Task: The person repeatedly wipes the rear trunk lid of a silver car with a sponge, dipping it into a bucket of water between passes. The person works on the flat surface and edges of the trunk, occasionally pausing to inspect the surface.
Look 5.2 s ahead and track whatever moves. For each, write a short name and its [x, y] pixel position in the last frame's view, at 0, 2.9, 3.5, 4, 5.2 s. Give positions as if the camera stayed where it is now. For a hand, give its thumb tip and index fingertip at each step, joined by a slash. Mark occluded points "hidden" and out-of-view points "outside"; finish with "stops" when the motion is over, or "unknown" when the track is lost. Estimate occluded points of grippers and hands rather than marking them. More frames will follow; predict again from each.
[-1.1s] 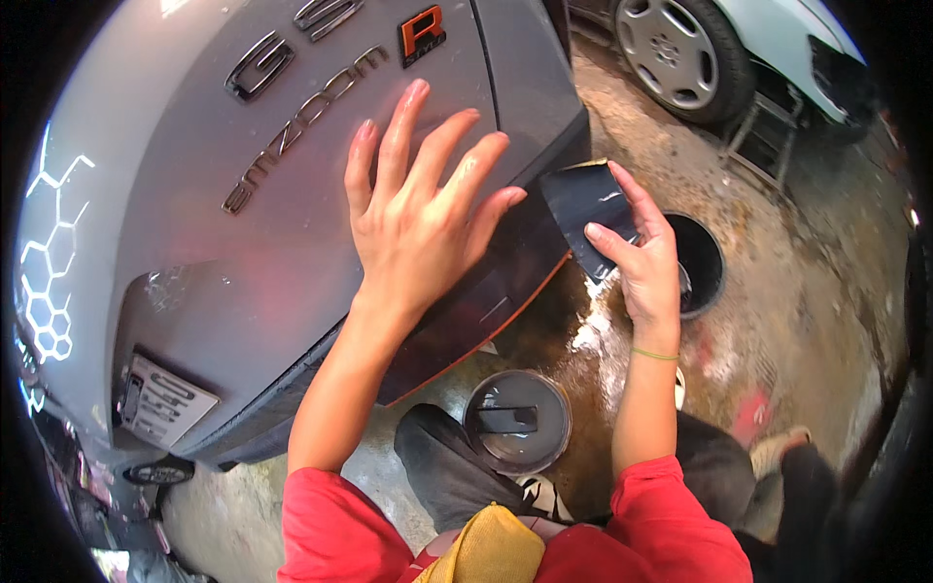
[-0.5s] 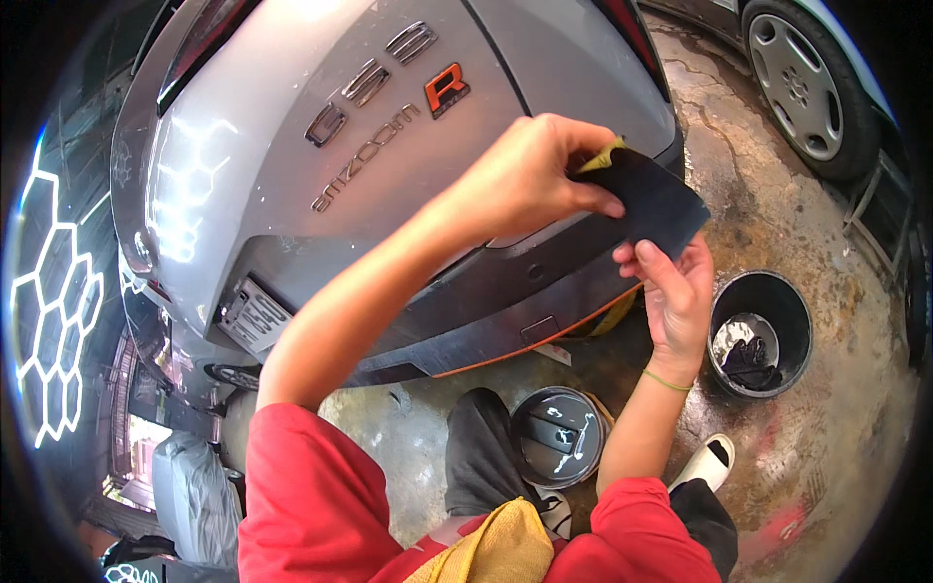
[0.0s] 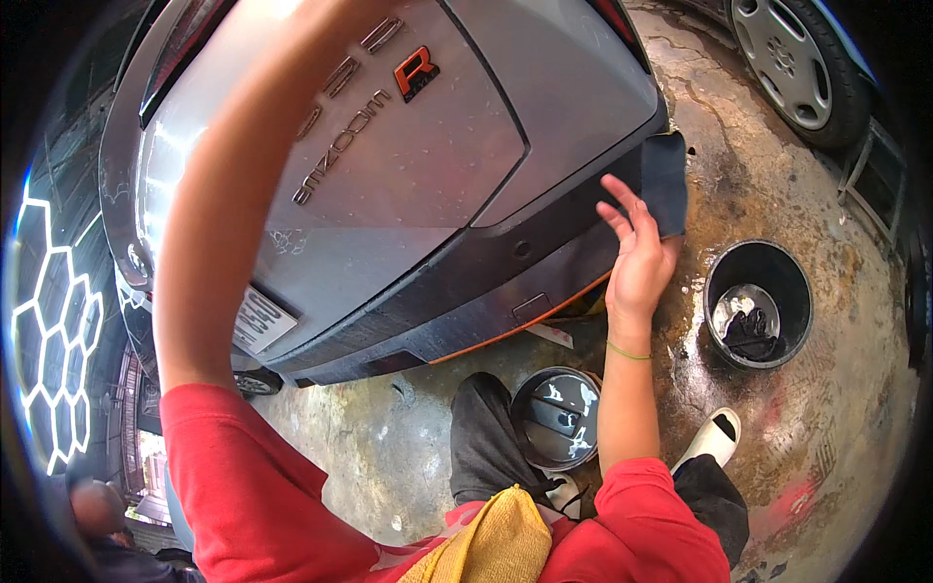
dark sandpaper sheet with yellow backing: [665, 182] [660, 165] [567, 153] [599, 130] [654, 107]
right hand: [648, 198]/[643, 173] [639, 136]/[612, 173] [539, 192]/[594, 158] [587, 151]/[620, 141] [621, 121]/[649, 120]

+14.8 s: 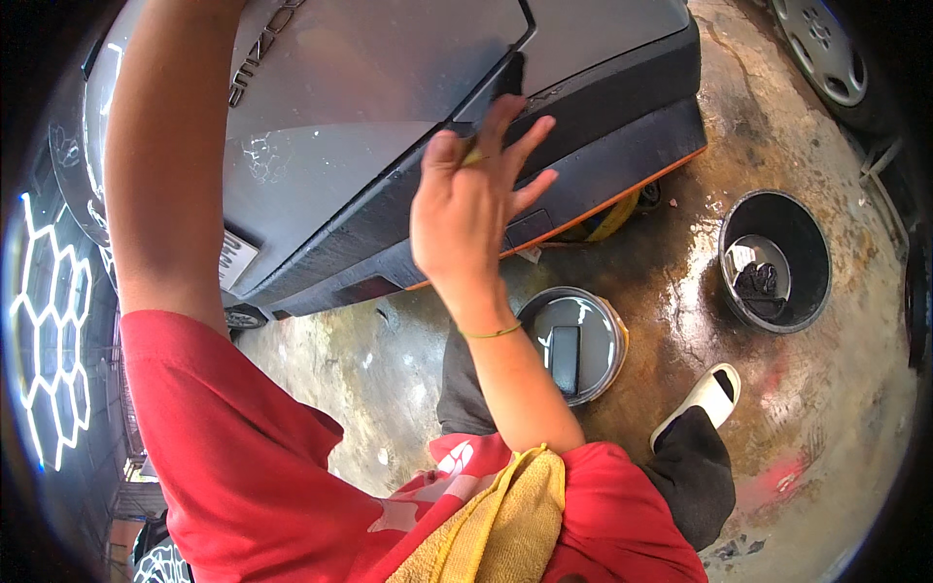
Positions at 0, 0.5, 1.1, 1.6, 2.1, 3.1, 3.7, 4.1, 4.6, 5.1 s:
dark sandpaper sheet with yellow backing: [504, 87] [548, 53] [797, 167] [745, 153] [753, 184] [499, 80] [648, 13] outside outside [742, 96]
right hand: [425, 140]/[502, 111] [467, 96]/[551, 65] [781, 162]/[762, 141] [739, 161]/[722, 143] [748, 188]/[724, 178] [472, 136]/[537, 75] [579, 37]/[634, 21] [524, 35]/outside [543, 15]/outside [728, 102]/[717, 90]

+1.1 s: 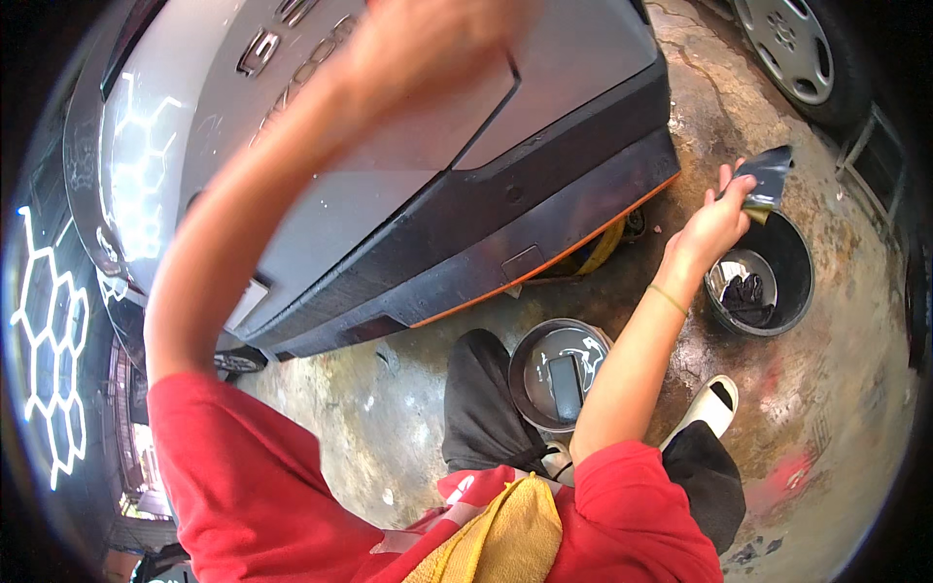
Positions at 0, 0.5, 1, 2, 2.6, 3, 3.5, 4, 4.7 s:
dark sandpaper sheet with yellow backing: [765, 178] [716, 173] [727, 201] [489, 128] [620, 52] [512, 33] [564, 14] [710, 119] [680, 141]
left hand: [491, 81]/[486, 33] [534, 44]/[586, 22] [450, 192]/[500, 152] [481, 19]/outside unknown
right hand: [749, 176]/[731, 159] [711, 182]/[695, 167] [722, 205]/[699, 199] [466, 183]/[523, 122] [559, 83]/[607, 62] [510, 85]/[565, 34] [527, 65]/[578, 32] [697, 128]/[686, 117] [674, 154]/[696, 159]

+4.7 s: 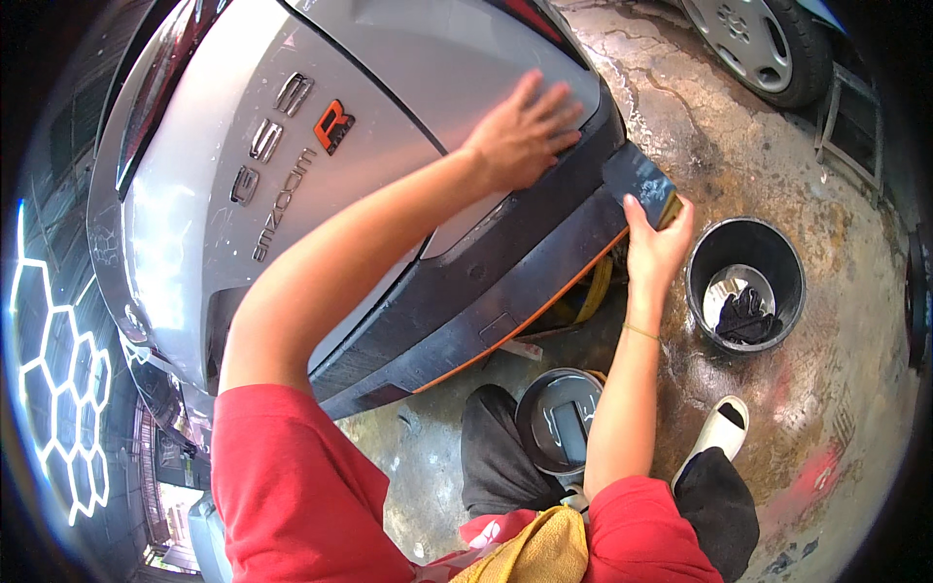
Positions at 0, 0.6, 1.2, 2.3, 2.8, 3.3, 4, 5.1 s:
dark sandpaper sheet with yellow backing: [640, 181] [557, 117] [554, 101] [574, 101] [495, 174] [550, 128] [474, 116] [561, 106]
left hand: [553, 156]/[574, 130] [446, 88]/[470, 38] [431, 87]/[453, 37] [383, 35]/[398, 3] unknown
right hand: [635, 195]/[659, 194] [533, 166]/[563, 132] [503, 136]/[546, 112] [520, 139]/[563, 117] [477, 197]/[524, 167] [510, 171]/[552, 152] [469, 155]/[515, 107] [516, 149]/[557, 126]

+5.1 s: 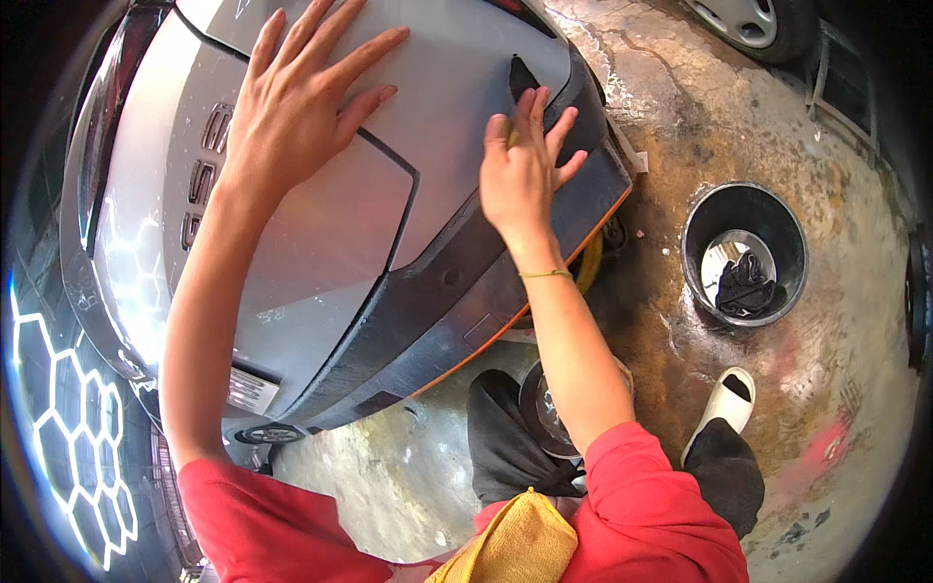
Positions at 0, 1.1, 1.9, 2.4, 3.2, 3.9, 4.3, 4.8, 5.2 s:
dark sandpaper sheet with yellow backing: [520, 83] [754, 262] [734, 224] [780, 262] [677, 207] [663, 211] [702, 206] [706, 199] [748, 255]
black wet cloth: [744, 287] [744, 287] [718, 261] [740, 260] [440, 128] outside [378, 2] [719, 192] [743, 242]
left hand: [381, 87]/[405, 33] [514, 186]/[523, 123] [667, 259]/[668, 231] [741, 233]/[732, 226] [430, 136]/[459, 113] outside [467, 13]/outside [668, 205]/[677, 153] [474, 171]/[491, 108]
right hand: [474, 138]/[519, 105] [743, 245]/[729, 246] [741, 239]/[733, 243] [769, 264]/[753, 248] [679, 213]/[659, 204] [667, 216]/[648, 206] [702, 213]/[692, 210] [709, 206]/[678, 191] [745, 244]/[732, 244]

